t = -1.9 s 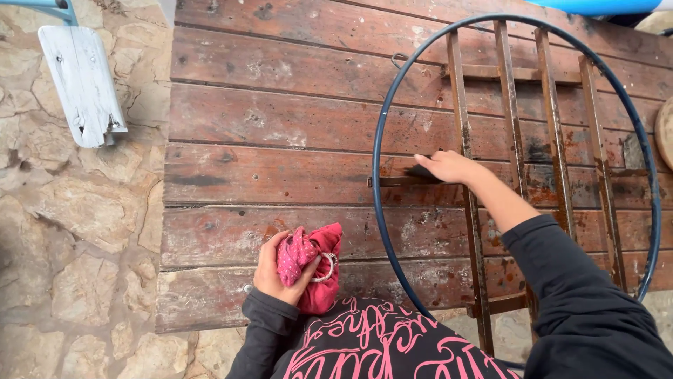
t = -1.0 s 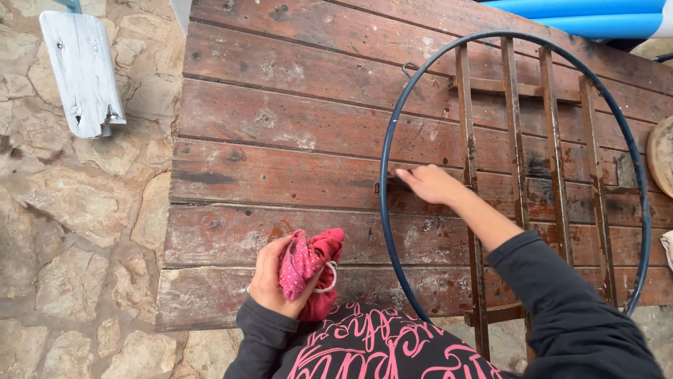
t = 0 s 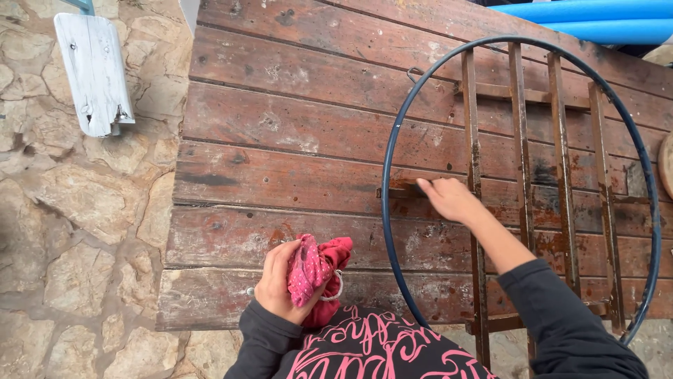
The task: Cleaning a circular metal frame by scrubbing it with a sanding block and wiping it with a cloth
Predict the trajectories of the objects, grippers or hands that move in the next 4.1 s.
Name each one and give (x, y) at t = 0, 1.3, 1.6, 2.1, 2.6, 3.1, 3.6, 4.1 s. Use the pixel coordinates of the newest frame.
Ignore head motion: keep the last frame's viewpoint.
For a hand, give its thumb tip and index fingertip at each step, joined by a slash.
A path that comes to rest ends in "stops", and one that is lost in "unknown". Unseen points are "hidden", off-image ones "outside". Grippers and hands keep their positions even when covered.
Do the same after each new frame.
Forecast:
pink cloth with polka dots: (317, 274) (324, 278) (307, 277) (306, 273) (312, 275) (307, 274) (309, 276) (388, 272)
dark sanding block: hidden (403, 194) (398, 193) (398, 192) (398, 190) (435, 200) (472, 209) (471, 226)
left hand: (326, 281)/(298, 244) (331, 290)/(307, 247) (327, 290)/(305, 250) (322, 286)/(300, 247) (328, 290)/(307, 248) (324, 289)/(301, 248) (327, 291)/(310, 250) (392, 289)/(401, 249)
right hand: (417, 180)/(434, 206) (406, 181)/(415, 204) (395, 180)/(406, 202) (434, 176)/(446, 203) (399, 180)/(405, 202) (431, 177)/(443, 204) (511, 205)/(484, 195) (513, 238)/(487, 218)

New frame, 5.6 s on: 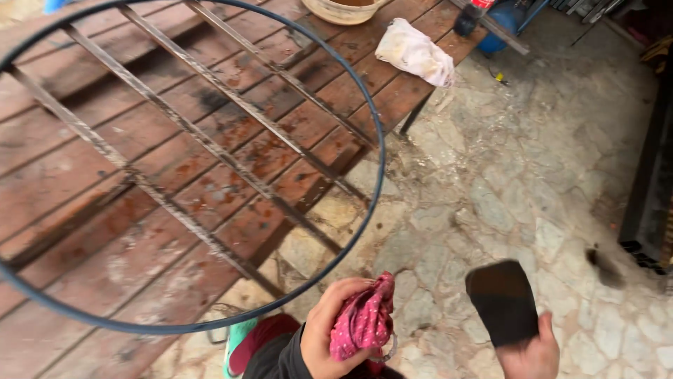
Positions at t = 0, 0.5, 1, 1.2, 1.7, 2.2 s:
pink cloth with polka dots: (363, 319) (454, 203) (421, 112) (342, 177) (326, 226) (315, 191)
dark sanding block: (503, 302) (491, 208) (482, 141) (431, 65) outside outside
left hand: (377, 348)/(370, 287) (468, 213)/(457, 182) (437, 120)/(416, 97) (333, 179)/(321, 168) (317, 226)/(320, 223) (313, 186)/(307, 201)

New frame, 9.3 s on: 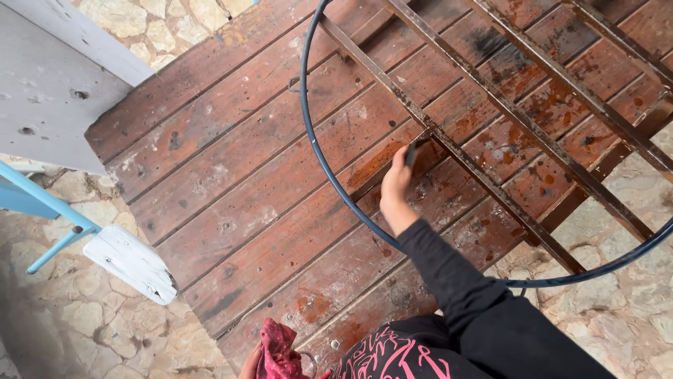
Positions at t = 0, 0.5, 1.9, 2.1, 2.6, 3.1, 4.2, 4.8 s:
pink cloth with polka dots: hidden (279, 362) (295, 366) (296, 364) (304, 354) (310, 352) stops
dark sanding block: (410, 155) (413, 151) (371, 185) (411, 156) (401, 155) (365, 189) (405, 156) (404, 156)
right hand: (400, 147)/(407, 147) (411, 142)/(427, 144) (372, 213)/(355, 193) (396, 179)/(389, 154) (396, 176)/(391, 154) (366, 218)/(356, 194) (391, 176)/(391, 150) (388, 180)/(389, 152)

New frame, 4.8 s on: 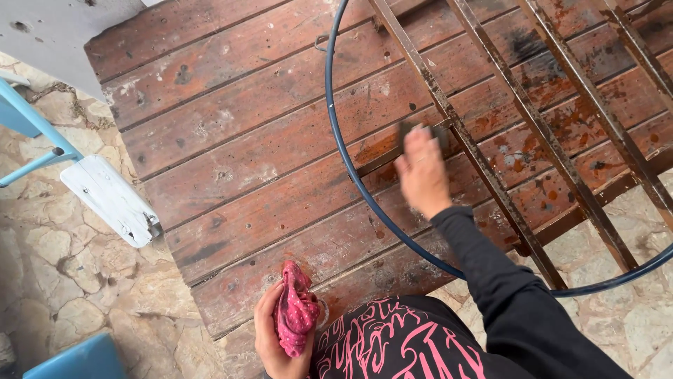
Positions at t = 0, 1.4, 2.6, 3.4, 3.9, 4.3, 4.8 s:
pink cloth with polka dots: (297, 311) (292, 310) (291, 315) (294, 311) (295, 313) (294, 356) outside
dark sanding block: (424, 137) (439, 131) (417, 151) (442, 133) (414, 160) (417, 206) (438, 334)
left hand: (312, 313)/(282, 288) (305, 321)/(277, 289) (305, 321)/(275, 294) (310, 317)/(279, 289) (311, 318)/(280, 292) (313, 356)/(278, 333) outside
right hand: (402, 158)/(409, 130) (432, 137)/(437, 134) (409, 147)/(404, 156) (434, 130)/(429, 138) (440, 156)/(421, 146) (466, 198)/(425, 181) (480, 333)/(443, 309)

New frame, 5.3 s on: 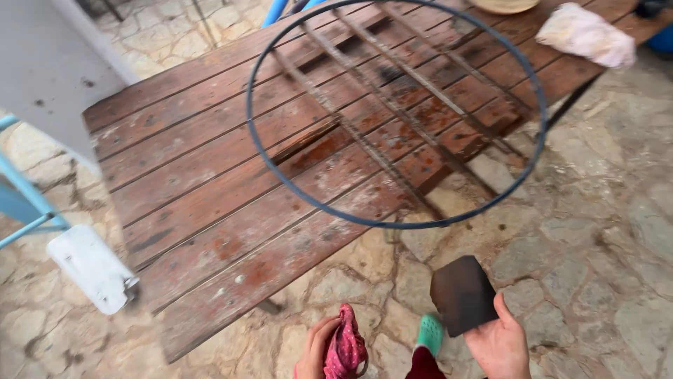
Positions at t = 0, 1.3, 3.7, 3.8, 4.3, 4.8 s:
pink cloth with polka dots: (345, 345) (611, 121) outside outside (327, 301) (368, 183)
dark sanding block: (464, 295) (663, 152) hidden hidden hidden hidden
left hand: (350, 347)/(343, 321) (625, 131)/(616, 106) outside outside (358, 349)/(337, 358) (354, 201)/(365, 210)
right hand: (499, 292)/(476, 280) outside (464, 319)/(461, 314) (440, 323)/(438, 327) (310, 245)/(295, 251) (359, 130)/(366, 105)

